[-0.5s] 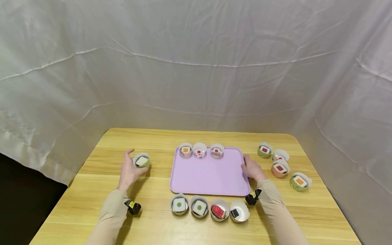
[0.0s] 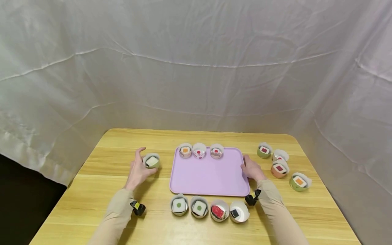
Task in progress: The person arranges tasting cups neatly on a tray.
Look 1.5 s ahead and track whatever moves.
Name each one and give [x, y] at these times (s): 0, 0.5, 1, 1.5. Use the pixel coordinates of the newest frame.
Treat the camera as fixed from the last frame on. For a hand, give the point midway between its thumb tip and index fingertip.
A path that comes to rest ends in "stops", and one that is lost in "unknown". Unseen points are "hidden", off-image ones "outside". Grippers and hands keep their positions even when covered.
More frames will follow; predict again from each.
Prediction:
green cup with pale green packet: [152, 161] [163, 161] [177, 161] [191, 162]
left hand: [152, 158] [165, 157] [179, 158] [194, 160]

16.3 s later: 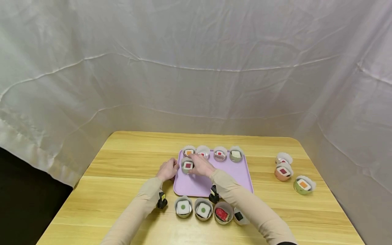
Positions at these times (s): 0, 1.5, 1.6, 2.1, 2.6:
right hand: [189, 165] [190, 164] [191, 164] [201, 160] [228, 154]

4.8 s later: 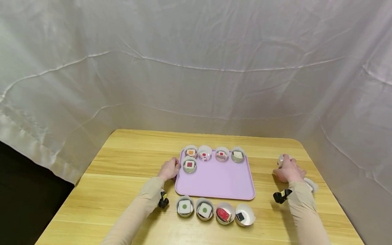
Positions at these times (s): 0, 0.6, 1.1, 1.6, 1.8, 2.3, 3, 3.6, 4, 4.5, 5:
peach cup with dark red label packet: [284, 174] [284, 173] [283, 173] [282, 171] [282, 167] [280, 163] [273, 161] [261, 160] [252, 161] [240, 165] [234, 166]
right hand: [281, 163] [281, 166] [281, 165] [280, 163] [279, 163] [279, 160] [275, 154] [263, 152] [254, 154] [239, 158] [232, 159]

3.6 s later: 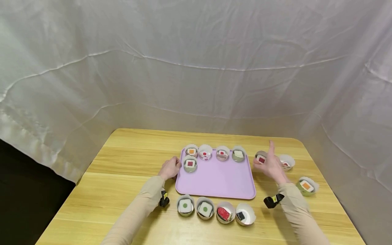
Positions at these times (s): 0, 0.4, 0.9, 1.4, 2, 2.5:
peach cup with dark red label packet: [262, 159] [252, 160] [240, 164] [234, 165] [221, 165] [215, 166]
right hand: [263, 152] [254, 153] [240, 157] [233, 158] [219, 159] [213, 159]

